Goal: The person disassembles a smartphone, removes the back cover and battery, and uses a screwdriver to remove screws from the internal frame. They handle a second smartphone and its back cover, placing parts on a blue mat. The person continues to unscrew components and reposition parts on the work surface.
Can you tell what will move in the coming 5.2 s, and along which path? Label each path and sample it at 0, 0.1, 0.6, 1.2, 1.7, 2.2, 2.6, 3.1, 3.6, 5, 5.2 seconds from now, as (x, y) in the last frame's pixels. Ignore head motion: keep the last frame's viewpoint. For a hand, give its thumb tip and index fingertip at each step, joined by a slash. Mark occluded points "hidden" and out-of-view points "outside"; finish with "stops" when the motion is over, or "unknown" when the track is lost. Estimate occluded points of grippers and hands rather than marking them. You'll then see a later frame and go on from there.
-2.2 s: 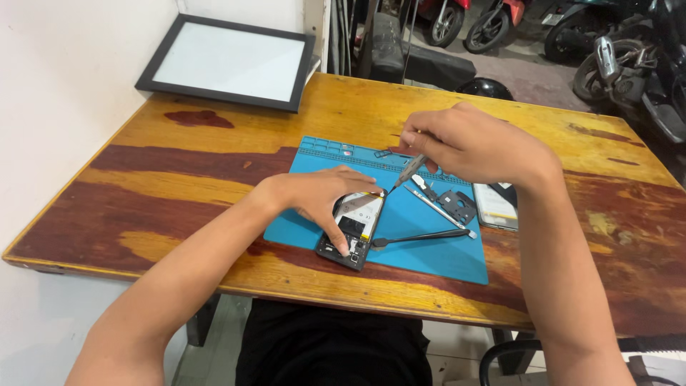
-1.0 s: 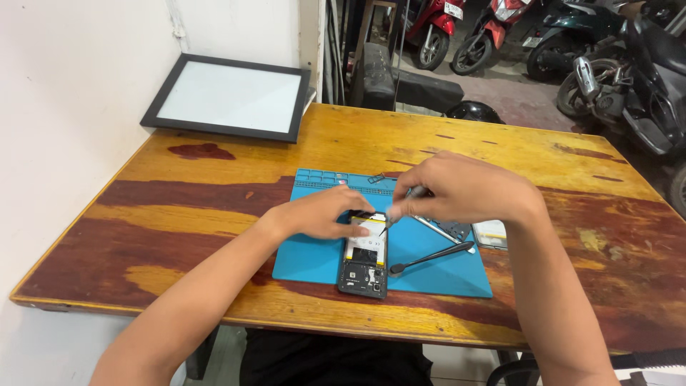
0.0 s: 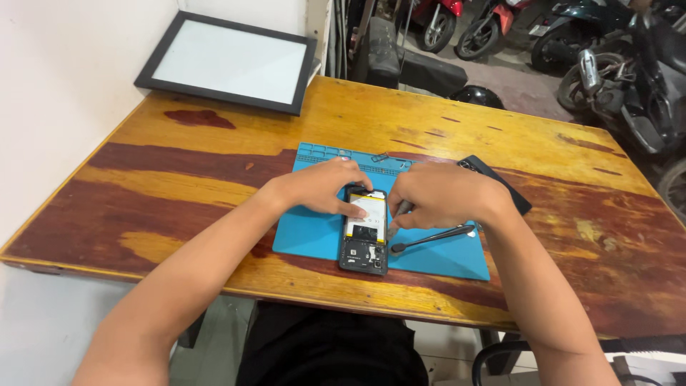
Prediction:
silver precision screwdriver: (399, 218) (398, 216) (397, 219) (396, 222) (399, 219) (400, 211) (400, 202) (406, 194) (396, 202) (392, 199) (391, 200)
left hand: (359, 220)/(370, 192) (359, 220)/(370, 192) (360, 220)/(370, 190) (361, 220)/(372, 190) (338, 275)/(378, 192) (349, 277)/(376, 191) (349, 272)/(375, 188) (363, 255)/(381, 202) (366, 212)/(375, 198) stops
right hand: (399, 225)/(395, 219) (398, 228)/(396, 222) (391, 220)/(414, 211) (387, 250)/(389, 213) (402, 234)/(397, 211) (400, 223)/(406, 215) (390, 227)/(394, 193) (392, 210)/(403, 199) (384, 218)/(376, 205) (382, 216)/(387, 205) (381, 217)/(383, 207)

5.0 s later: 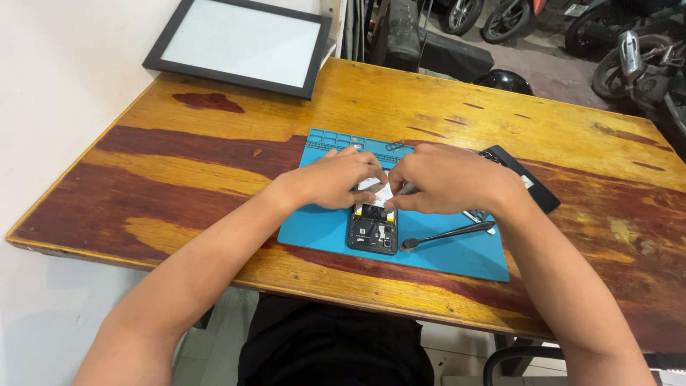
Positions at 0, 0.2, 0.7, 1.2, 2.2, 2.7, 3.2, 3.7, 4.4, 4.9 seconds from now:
silver precision screwdriver: (404, 190) (403, 191) (399, 192) (394, 193) hidden hidden (396, 199) (384, 196) stops
left hand: (372, 205)/(382, 185) (372, 204)/(382, 185) (372, 204)/(381, 185) (372, 203)/(378, 187) (376, 203)/(386, 187) (374, 203)/(384, 185) (373, 204)/(384, 189) (368, 200)/(380, 190) (369, 200)/(379, 186) (361, 197)/(375, 186)
right hand: (393, 208)/(399, 196) (392, 209)/(395, 198) (385, 206)/(411, 201) (385, 211)/(379, 186) (388, 209)/(407, 197) (383, 211)/(420, 198) (389, 219)/(390, 187) (383, 214)/(372, 197) (379, 213)/(371, 202) (359, 192)/(378, 193)

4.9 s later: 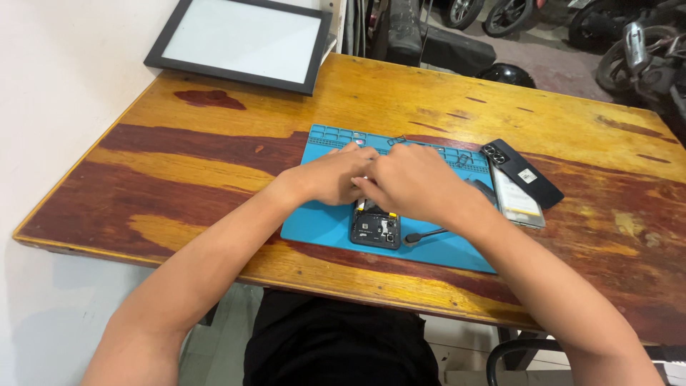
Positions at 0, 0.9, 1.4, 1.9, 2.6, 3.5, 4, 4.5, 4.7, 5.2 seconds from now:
silver precision screwdriver: (381, 191) (378, 187) hidden hidden (382, 193) (428, 145) (379, 214) (372, 217) (373, 218) hidden
left hand: (363, 192)/(377, 181) (373, 148)/(390, 162) (360, 117)/(402, 157) (392, 151)/(402, 153) (389, 141)/(373, 193) (375, 159)/(372, 152) (366, 150)/(366, 147) (380, 177)/(383, 174) (364, 208)/(363, 205) (360, 226)/(370, 211)
right hand: (361, 186)/(380, 187) (357, 167)/(360, 118) (355, 172)/(360, 123) (354, 166)/(361, 117) (372, 163)/(361, 135) (433, 108)/(427, 99) (359, 187)/(359, 191) (355, 184)/(354, 174) (358, 188)/(356, 183) (334, 195)/(333, 177)

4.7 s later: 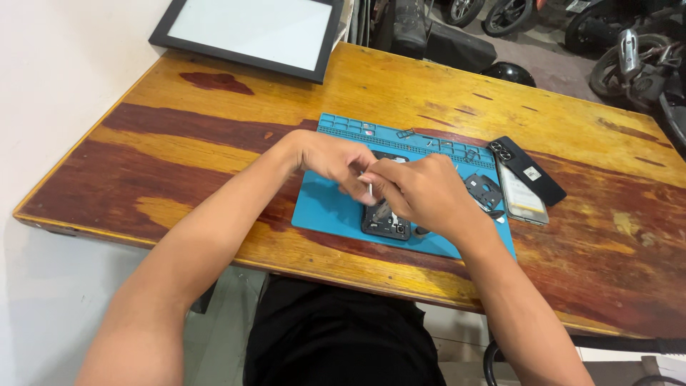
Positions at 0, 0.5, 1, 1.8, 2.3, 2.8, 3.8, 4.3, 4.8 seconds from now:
opened smartphone with exposed battery: (386, 209) (386, 209) (386, 209) (386, 209) (386, 209) (386, 209) (407, 196) stops
silver precision screwdriver: (383, 209) hidden hidden hidden hidden (418, 180) hidden hidden hidden
left hand: (371, 200)/(369, 196) (367, 217)/(376, 203) (356, 189)/(370, 188) (383, 197)/(374, 190) (377, 187)/(369, 186) (358, 222)/(362, 214) (365, 225)/(366, 219) stops
right hand: (369, 179)/(367, 174) (348, 184)/(346, 166) (357, 178)/(342, 143) (341, 195)/(342, 139) (362, 182)/(345, 141) (432, 118)/(414, 118) (411, 135)/(396, 131) stops

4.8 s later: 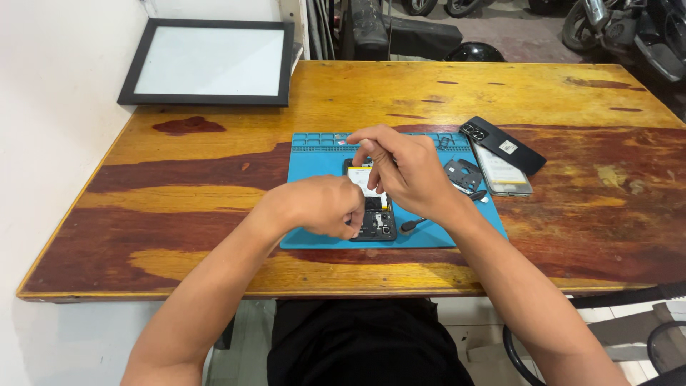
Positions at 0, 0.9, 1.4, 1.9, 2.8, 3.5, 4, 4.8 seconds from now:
opened smartphone with exposed battery: (371, 200) (368, 201) (367, 201) (388, 208) (374, 200) stops
silver precision screwdriver: hidden hidden hidden (397, 188) hidden hidden hidden (405, 163)
left hand: (346, 234)/(347, 230) (337, 154)/(335, 152) (341, 213)/(354, 163) (376, 238)/(379, 149) (336, 174)/(352, 153) (342, 193)/(341, 160) (343, 171)/(335, 122) (335, 178)/(330, 140)
right hand: (362, 144)/(350, 141) (366, 143)/(355, 142) (369, 141)/(356, 138) (374, 135)/(364, 131) (369, 136)/(357, 134) (372, 138)/(358, 134) (372, 136)/(360, 133) (389, 116)/(389, 104)

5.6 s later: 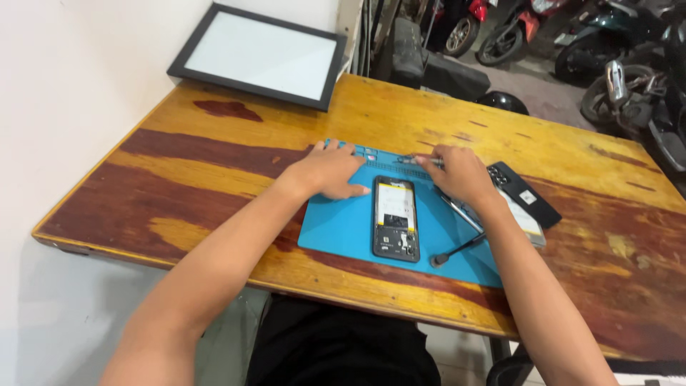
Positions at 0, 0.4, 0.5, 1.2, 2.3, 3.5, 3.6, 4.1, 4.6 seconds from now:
silver precision screwdriver: (424, 161) (429, 165) (428, 163) (439, 157) (457, 156) (449, 143) (449, 138) (424, 161) (421, 166)
small black phone speaker module: hidden hidden hidden hidden (443, 182) (428, 173) (421, 164) (405, 163) (405, 163)
right hand: (419, 163)/(433, 165) (421, 163)/(434, 165) (424, 161)/(438, 168) (439, 190)/(452, 179) (452, 189)/(463, 182) (441, 166)/(452, 162) (438, 160)/(448, 160) (421, 168)/(435, 167) (430, 170)/(433, 164)

